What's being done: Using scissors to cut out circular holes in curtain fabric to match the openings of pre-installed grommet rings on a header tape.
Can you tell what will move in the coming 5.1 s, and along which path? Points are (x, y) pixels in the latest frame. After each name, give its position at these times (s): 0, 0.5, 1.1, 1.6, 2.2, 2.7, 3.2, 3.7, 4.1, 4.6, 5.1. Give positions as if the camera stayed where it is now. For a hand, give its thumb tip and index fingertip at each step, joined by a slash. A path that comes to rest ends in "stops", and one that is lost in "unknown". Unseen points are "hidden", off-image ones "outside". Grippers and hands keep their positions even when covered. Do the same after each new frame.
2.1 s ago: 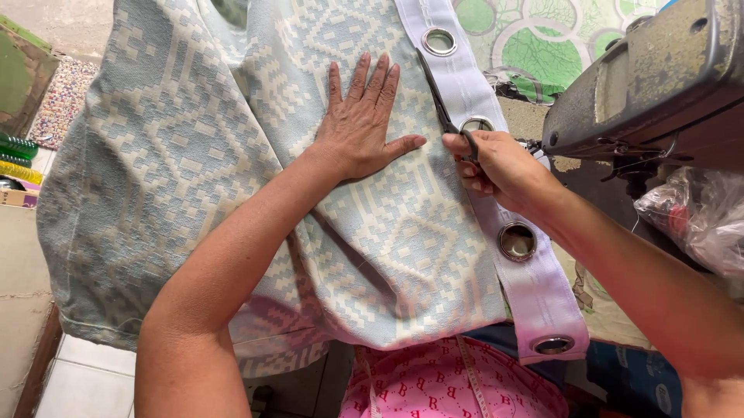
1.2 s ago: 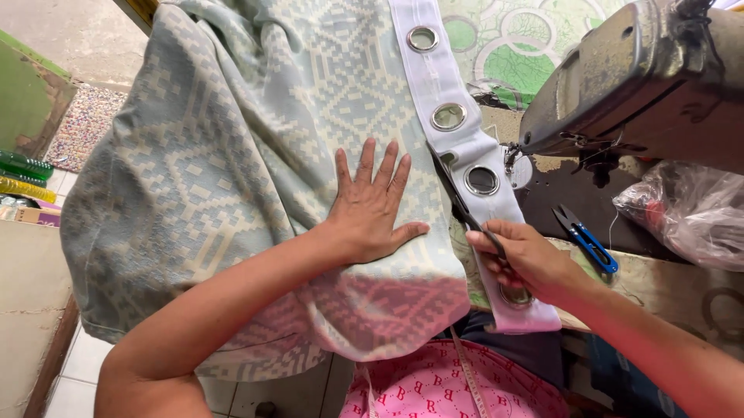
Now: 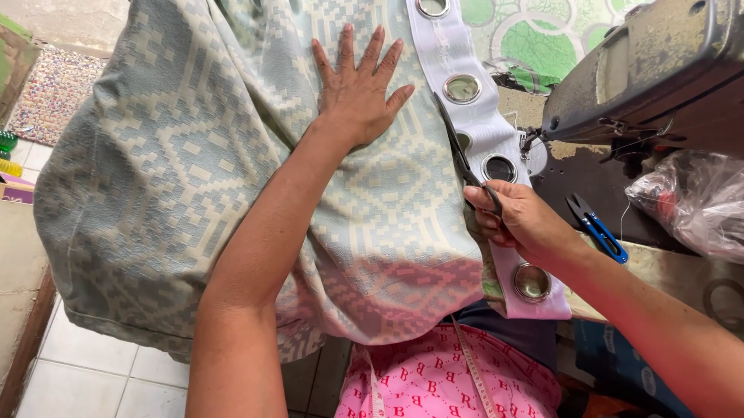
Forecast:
black tailor scissors: (465, 168) (458, 138) (451, 131) (450, 127) (444, 110) (478, 175) (637, 200) (617, 181) stops
pale green patterned curtain fabric: (273, 174) (273, 175) (273, 174) (274, 174) (275, 173) (274, 170) (278, 168) (275, 167) (278, 170) (287, 166) (296, 177)
white grommet header tape: (488, 142) (488, 142) (488, 142) (488, 142) (488, 142) (488, 142) (488, 142) (488, 142) (486, 140) (484, 157) (486, 155)
left hand: (412, 85)/(398, 40) (411, 85)/(396, 37) (410, 85)/(404, 41) (409, 83)/(394, 36) (408, 82)/(391, 35) (409, 83)/(393, 37) (365, 56)/(351, 48) (339, 45)/(339, 36) (352, 86)/(347, 89) (402, 42)/(386, 3) (388, 51)/(355, 2)
right hand: (466, 191)/(493, 207) (460, 157)/(474, 184) (452, 153)/(470, 173) (446, 149)/(472, 164) (437, 125)/(465, 144) (476, 188)/(489, 215) (633, 236)/(654, 228) (459, 238)/(442, 183) (443, 207)/(426, 200) (451, 305)/(442, 302) (498, 273)/(494, 243)

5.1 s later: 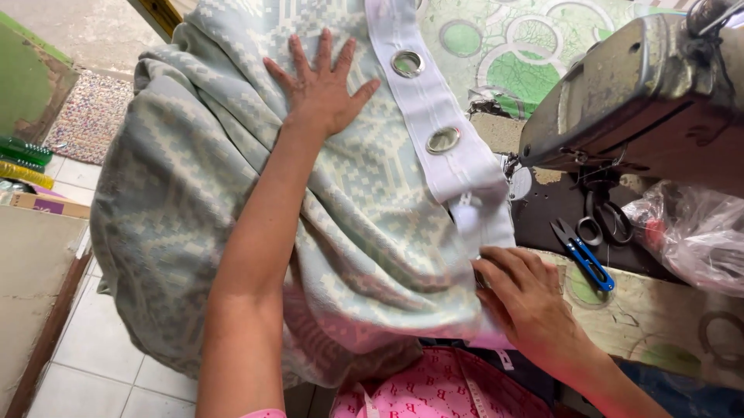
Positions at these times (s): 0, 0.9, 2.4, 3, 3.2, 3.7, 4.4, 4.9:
black tailor scissors: (596, 208) (596, 208) (507, 350) (517, 377) (509, 368) (511, 363) (498, 338) (491, 335)
white grommet header tape: (467, 180) (460, 205) stops
left hand: (377, 82)/(348, 38) (399, 114)/(394, 85) (429, 257)/(415, 164) (429, 260)/(415, 165) (429, 260)/(414, 166) (428, 258)/(435, 179) (430, 257)/(439, 185) unknown
right hand: (478, 296)/(475, 266) (577, 368)/(567, 337) (539, 387)/(553, 416) outside (548, 408)/outside (542, 405)/outside (528, 369)/(539, 398) (508, 369)/(522, 400)

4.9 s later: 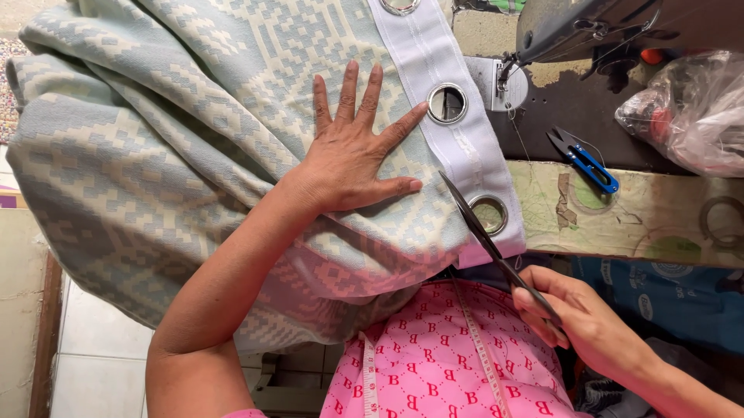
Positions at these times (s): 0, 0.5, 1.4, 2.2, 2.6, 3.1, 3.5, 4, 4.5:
black tailor scissors: (499, 257) (481, 237) (475, 238) (463, 217) (462, 211) (455, 199) (456, 196) (449, 181) (440, 159)
right hand: (517, 287)/(532, 315) (513, 265)/(504, 291) (485, 276)/(509, 290) (475, 250)/(508, 269) (475, 243)/(497, 264) (463, 233)/(492, 245) (467, 224)/(489, 249) (455, 209)/(483, 224) (451, 184)/(473, 211)

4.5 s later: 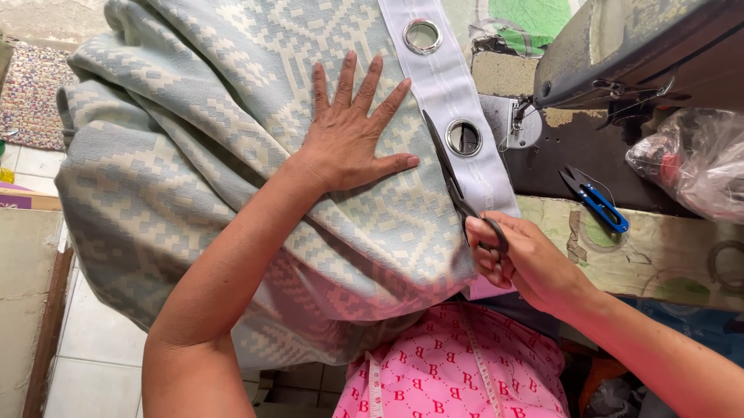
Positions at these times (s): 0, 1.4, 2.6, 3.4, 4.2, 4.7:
black tailor scissors: (459, 197) (446, 159) (441, 144) (423, 127) (412, 102) (405, 80)
left hand: (419, 161)/(410, 81) (419, 161)/(390, 67) (397, 97)/(374, 67) (370, 58)/(365, 6) (367, 54)/outside (366, 55)/outside
right hand: (468, 221)/(489, 248) (446, 180)/(465, 203) (433, 166)/(455, 179) (423, 148)/(450, 162) (407, 114)/(431, 136) (400, 96)/(430, 113)

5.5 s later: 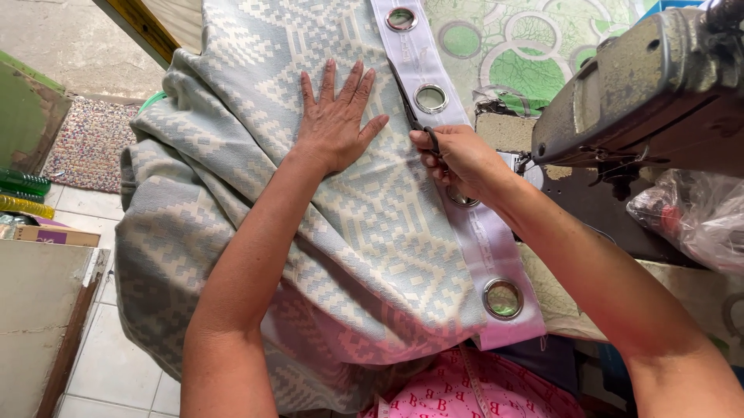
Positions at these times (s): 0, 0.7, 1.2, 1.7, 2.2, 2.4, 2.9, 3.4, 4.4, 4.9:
black tailor scissors: (415, 121) (650, 270) (641, 246) (641, 246) (641, 246) (641, 246) (641, 246) (631, 242) (516, 350) (513, 350)
pale green patterned curtain fabric: (293, 216) (300, 204) (296, 205) (293, 211) (293, 219) (298, 215) (299, 196) (293, 201) (289, 222) (290, 215)
white grommet header tape: (462, 183) (462, 183) (462, 183) (475, 196) (465, 203) (477, 211) (472, 194) (466, 195) stops
left hand: (387, 115)/(371, 69) (398, 97)/(388, 61) (362, 64)/(345, 28) (371, 103)/(342, 66) (425, 194)/(388, 165) (427, 179)/(382, 184) (426, 112)/(416, 66) (431, 131)/(408, 85) (440, 249)/(425, 151) (439, 247)/(425, 150)
right hand: (409, 131)/(428, 149) (648, 298)/(662, 284) (520, 355)/(514, 301) (556, 380)/(534, 352) (567, 400)/(563, 384) (562, 409)/(549, 391) (446, 329)/(430, 303) (645, 270)/(648, 249) (551, 383)/(550, 412) (536, 379)/(542, 409)

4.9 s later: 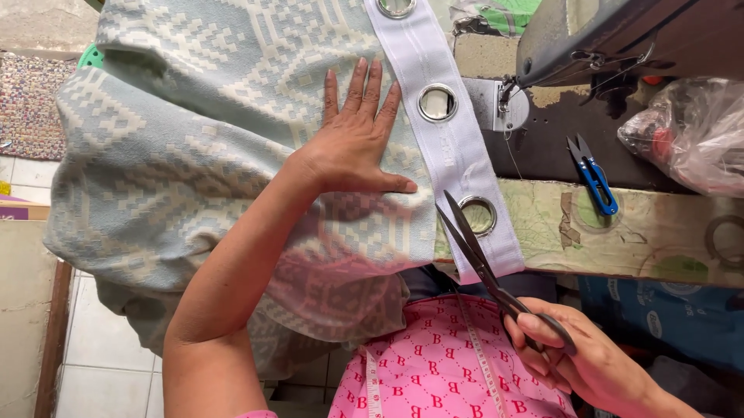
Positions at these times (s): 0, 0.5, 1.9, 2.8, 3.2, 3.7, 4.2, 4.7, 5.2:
black tailor scissors: (496, 290) (479, 273) (445, 217) (438, 197) (434, 173) (433, 171) (425, 153) (419, 132) (418, 129)
pale green patterned curtain fabric: (250, 165) (249, 168) (250, 165) (254, 164) (258, 157) stops
left hand: (418, 190)/(399, 81) (420, 191)/(398, 80) (422, 189)/(395, 77) (408, 143)/(383, 88) (388, 90)/(390, 35) (386, 89)/(396, 42) (385, 89)/(395, 42) (383, 86)/(366, 20) (382, 85)/(361, 23)
right hand: (520, 317)/(526, 345) (497, 300)/(502, 328) (453, 244)/(486, 262) (446, 222)/(464, 242) (447, 195)/(454, 223) (440, 201)/(465, 221) (431, 181)/(459, 195) (426, 147)/(439, 176) (421, 142)/(434, 172)

